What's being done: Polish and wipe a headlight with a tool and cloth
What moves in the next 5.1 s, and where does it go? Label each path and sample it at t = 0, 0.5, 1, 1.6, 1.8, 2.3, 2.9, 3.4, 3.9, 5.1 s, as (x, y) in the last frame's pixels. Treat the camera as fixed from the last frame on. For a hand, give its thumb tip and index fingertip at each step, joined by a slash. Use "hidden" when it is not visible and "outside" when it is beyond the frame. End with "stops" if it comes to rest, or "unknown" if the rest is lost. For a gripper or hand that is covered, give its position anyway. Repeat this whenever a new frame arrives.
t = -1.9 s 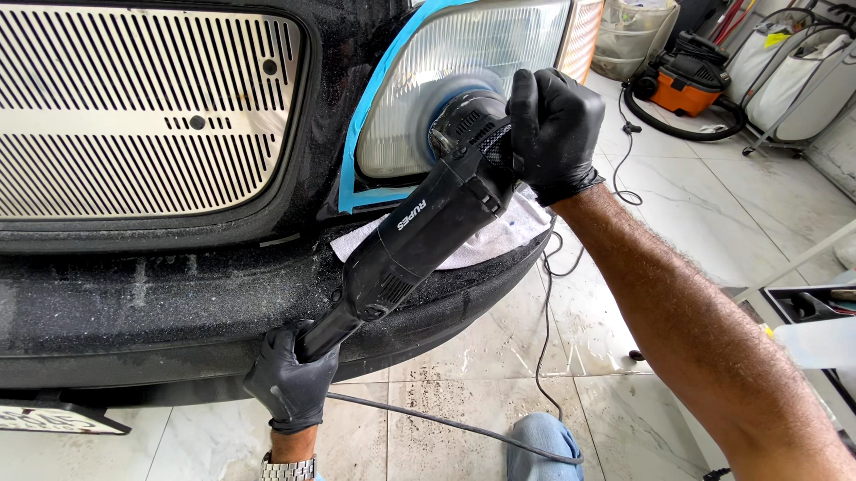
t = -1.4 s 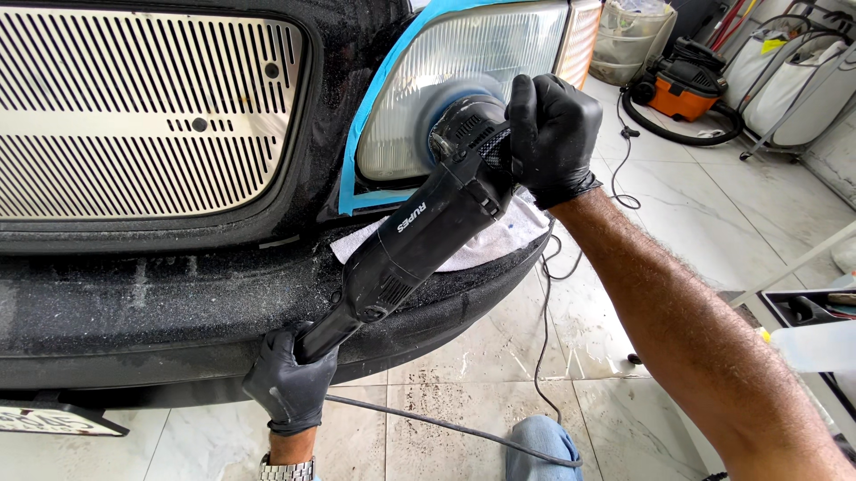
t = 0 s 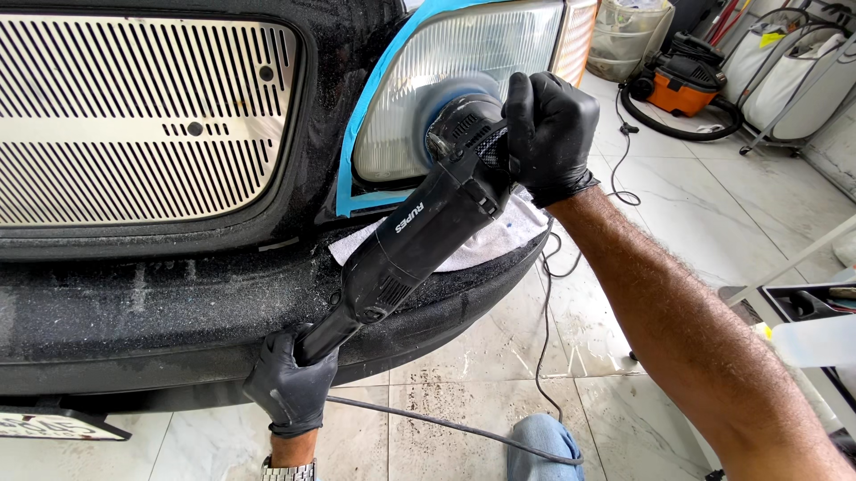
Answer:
black Rupes polisher: (423, 231) (423, 232) (423, 232) (423, 232) (423, 231) (423, 230) (424, 229) (425, 229) (423, 228) (414, 203)
left hand: (335, 322)/(309, 330) (336, 322)/(310, 333) (328, 320)/(310, 338) (332, 323)/(309, 332) (332, 323)/(309, 332) (331, 322)/(308, 333) (330, 322)/(308, 332) (328, 322)/(309, 331) (331, 320)/(309, 331) (341, 336)/(321, 343)
right hand: (521, 72)/(526, 126) (521, 73)/(522, 124) (521, 73)/(526, 126) (521, 73)/(523, 125) (521, 72)/(525, 126) (519, 71)/(523, 125) (520, 73)/(521, 124) (523, 74)/(519, 123) (519, 67)/(516, 116) outside/(493, 58)

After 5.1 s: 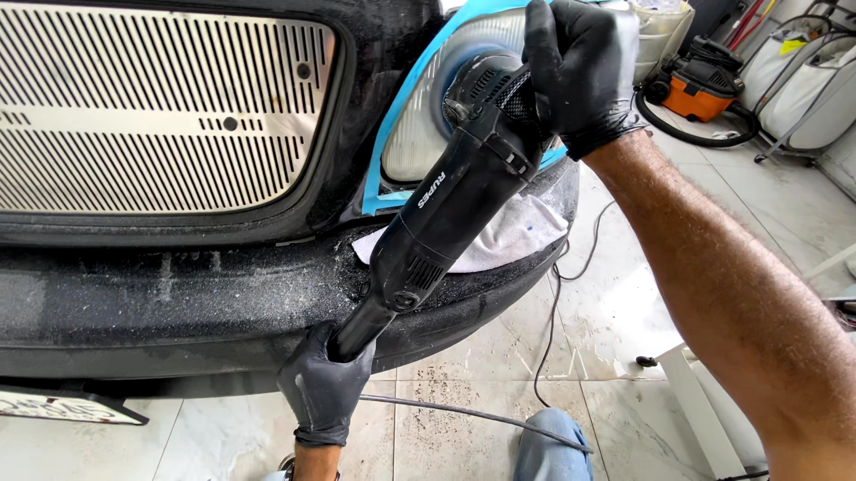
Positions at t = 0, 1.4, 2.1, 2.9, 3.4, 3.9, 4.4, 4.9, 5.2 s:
black Rupes polisher: (449, 203) (456, 218) (457, 237) (473, 219) (480, 216) (478, 210) (482, 197) (557, 179) (558, 200)
left hand: (369, 330)/(349, 337) (386, 335)/(373, 336) (369, 344)/(354, 339) (384, 335)/(372, 330) (393, 334)/(383, 325) (398, 333)/(387, 330) (417, 321)/(393, 315) (452, 285)/(444, 291) (445, 303)/(441, 289)
right hand: outside/(537, 62) (532, 8)/(546, 73) (553, 78)/(549, 123) (566, 50)/(555, 97) (564, 24)/(561, 83) (559, 31)/(580, 57) (625, 61)/(626, 92) (673, 27)/(650, 68) (671, 73)/(641, 100)

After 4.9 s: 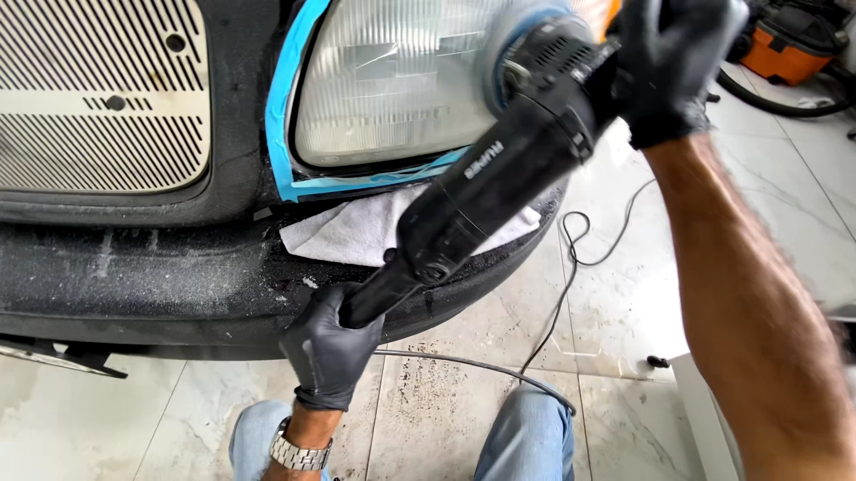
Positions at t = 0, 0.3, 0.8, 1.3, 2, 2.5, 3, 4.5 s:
black Rupes polisher: (492, 180) (502, 202) (497, 200) (492, 201) (492, 203) (492, 202) (498, 191) (457, 174)
left hand: (374, 292)/(362, 298) (377, 306)/(369, 291) (362, 292)/(354, 288) (349, 297)/(345, 288) (353, 300)/(351, 291) (381, 308)/(349, 294) (394, 310)/(369, 296) (389, 306)/(364, 320)
right hand: outside/(629, 35) (652, 44)/(619, 79) (652, 53)/(615, 88) (643, 53)/(614, 93) (633, 58)/(607, 99) (634, 46)/(649, 104) (634, 12)/(646, 73) outside

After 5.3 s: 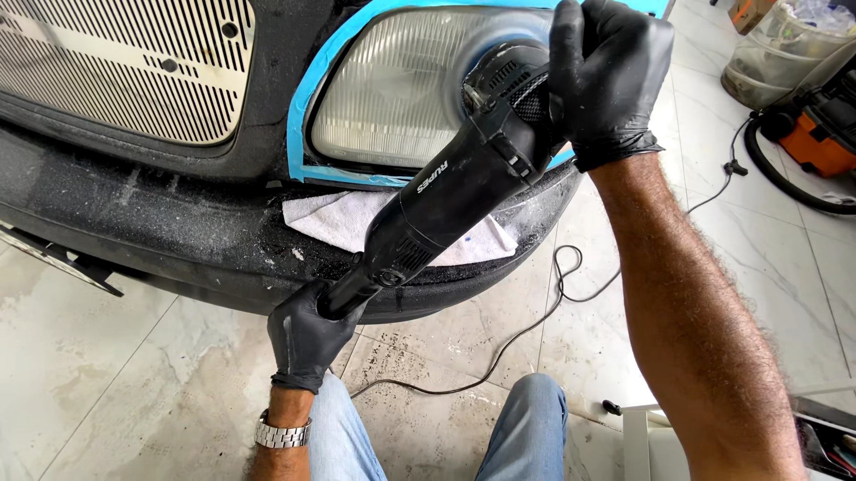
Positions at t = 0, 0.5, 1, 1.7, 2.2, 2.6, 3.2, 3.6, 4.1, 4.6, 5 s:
black Rupes polisher: (448, 194) (459, 188) (449, 198) (444, 199) (409, 207) (456, 197) (478, 192) (555, 291) outside outside outside
left hand: (367, 297)/(343, 301) (383, 298)/(356, 307) (371, 299)/(349, 304) (369, 302)/(349, 303) (350, 303)/(328, 283) (412, 298)/(384, 282) (411, 291)/(401, 264) (442, 348)/(448, 318) (446, 468)/(460, 449) outside outside
right hand: (572, 1)/(594, 64) outside/(595, 57) (567, 2)/(583, 69) (566, 1)/(578, 62) (513, 17)/(530, 74) (584, 7)/(602, 65) (617, 5)/(625, 64) (736, 210)/(698, 224) outside outside outside

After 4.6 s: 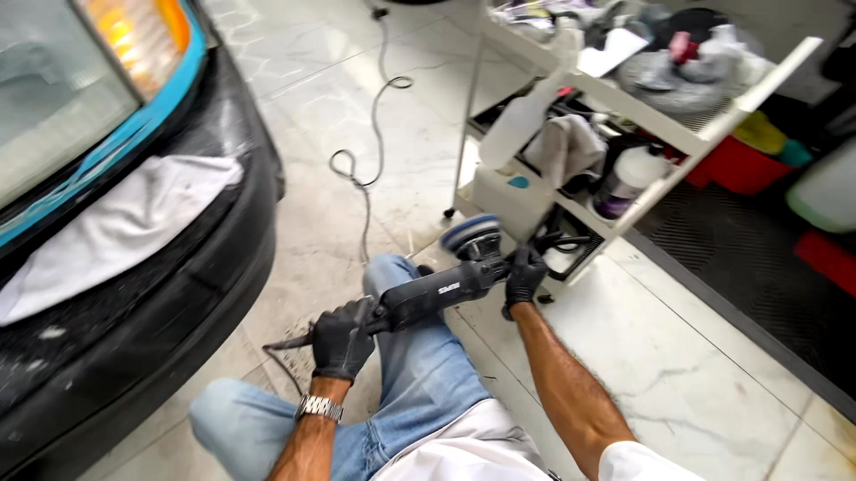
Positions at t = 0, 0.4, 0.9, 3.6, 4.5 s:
black Rupes polisher: (439, 293) (441, 294) (436, 302) (401, 290) (398, 299)
left hand: (364, 319)/(370, 302) (358, 321)/(371, 298) (364, 332)/(368, 312) (351, 357)/(351, 341) (355, 365)/(350, 348)
right hand: (521, 242)/(512, 254) (508, 252)/(500, 261) (509, 256)/(509, 264) (733, 116)/(730, 125) (668, 160)/(652, 168)

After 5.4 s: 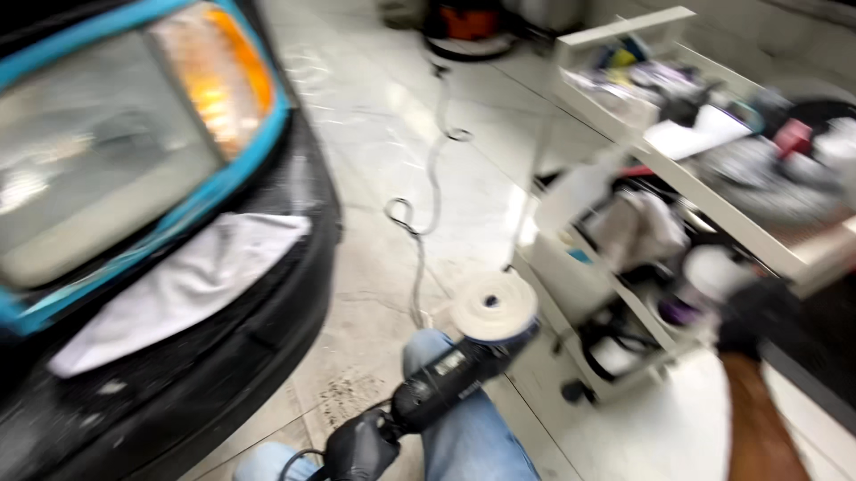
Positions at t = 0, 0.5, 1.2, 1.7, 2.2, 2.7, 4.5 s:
black Rupes polisher: (448, 377) (456, 366) (446, 357) (435, 370) (437, 360) (430, 361) hidden
light grey microfiber cloth: (633, 227) (633, 227) (633, 227) (633, 227) (633, 227) (633, 227) (164, 39)
left hand: (391, 442)/(399, 409) (390, 433)/(393, 411) (384, 432)/(382, 421) (387, 436)/(383, 428) (371, 419)/(375, 408) (382, 423)/(377, 416) unknown

